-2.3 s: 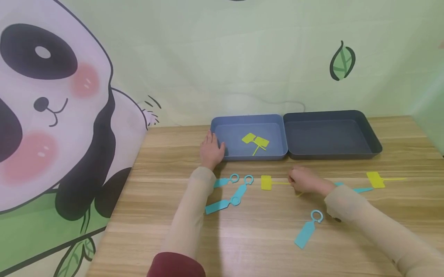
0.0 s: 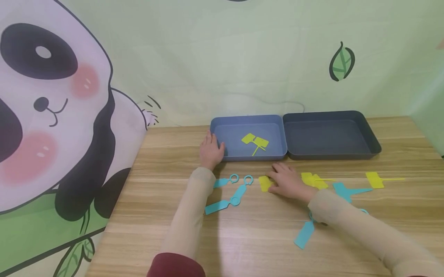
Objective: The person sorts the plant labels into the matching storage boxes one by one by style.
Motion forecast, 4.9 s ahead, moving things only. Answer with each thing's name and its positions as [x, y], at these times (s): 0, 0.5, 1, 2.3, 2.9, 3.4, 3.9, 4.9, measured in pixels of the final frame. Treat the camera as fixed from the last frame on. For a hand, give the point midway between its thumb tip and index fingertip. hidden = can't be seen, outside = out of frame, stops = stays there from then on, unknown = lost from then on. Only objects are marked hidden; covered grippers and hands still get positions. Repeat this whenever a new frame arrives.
yellow T-shaped plant label: [265, 183] [265, 184] [267, 182] [264, 163] [263, 145] [264, 135] [263, 132] [261, 139]
right hand: [261, 178] [260, 178] [260, 176] [264, 158] [263, 145] [263, 137] [261, 135] [259, 141]

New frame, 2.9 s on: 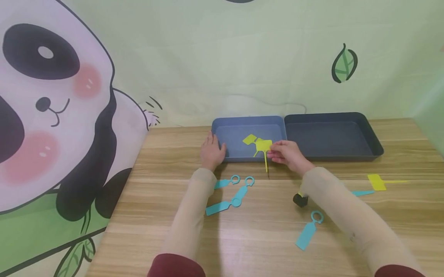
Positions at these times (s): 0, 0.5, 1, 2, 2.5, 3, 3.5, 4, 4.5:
yellow T-shaped plant label: [264, 146] [265, 136] [264, 133] [263, 140] stops
right hand: [264, 146] [264, 138] [262, 136] [260, 142] [262, 143] [263, 142] [261, 140] [259, 144] [252, 161]

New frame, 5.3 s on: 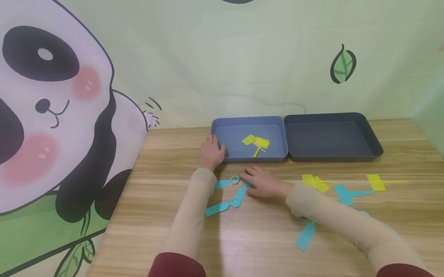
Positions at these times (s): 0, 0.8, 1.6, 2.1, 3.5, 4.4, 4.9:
teal ring-hook plant label: [221, 207] [221, 207] [221, 206] [220, 203] [221, 196] stops
right hand: [238, 178] [241, 177] [242, 176] [244, 178] [249, 176] stops

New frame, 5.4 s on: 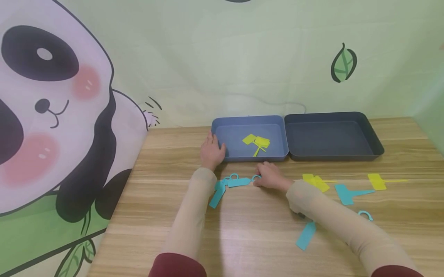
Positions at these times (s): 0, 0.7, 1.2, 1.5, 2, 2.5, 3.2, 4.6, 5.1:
teal ring-hook plant label: [242, 182] [242, 183] [240, 181] [243, 182] [247, 166] [264, 146] [297, 133] [305, 141] [305, 141]
right hand: [252, 177] [250, 174] [249, 175] [248, 172] [254, 162] [272, 145] [301, 136] [313, 140] [313, 138]

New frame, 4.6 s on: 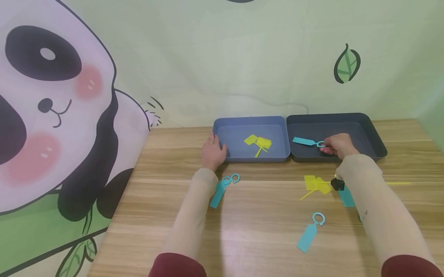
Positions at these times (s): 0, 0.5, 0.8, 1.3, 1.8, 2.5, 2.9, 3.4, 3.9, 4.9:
right hand: [315, 141] [315, 139] [316, 139] [312, 141] [307, 155] [303, 184] [304, 198] [303, 207] [304, 211] [305, 210]

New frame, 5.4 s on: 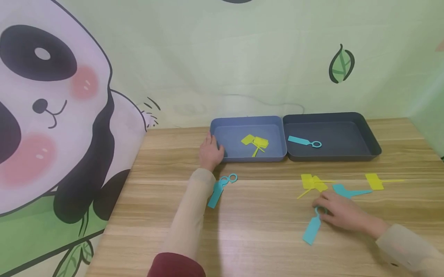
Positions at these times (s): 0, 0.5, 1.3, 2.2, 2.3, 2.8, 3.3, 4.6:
teal ring-hook plant label: [314, 227] [312, 222] [301, 199] [309, 163] [309, 160] [310, 144] [310, 136] [310, 141]
right hand: [305, 206] [306, 205] [308, 193] [316, 161] [316, 158] [316, 145] [315, 138] [314, 138]

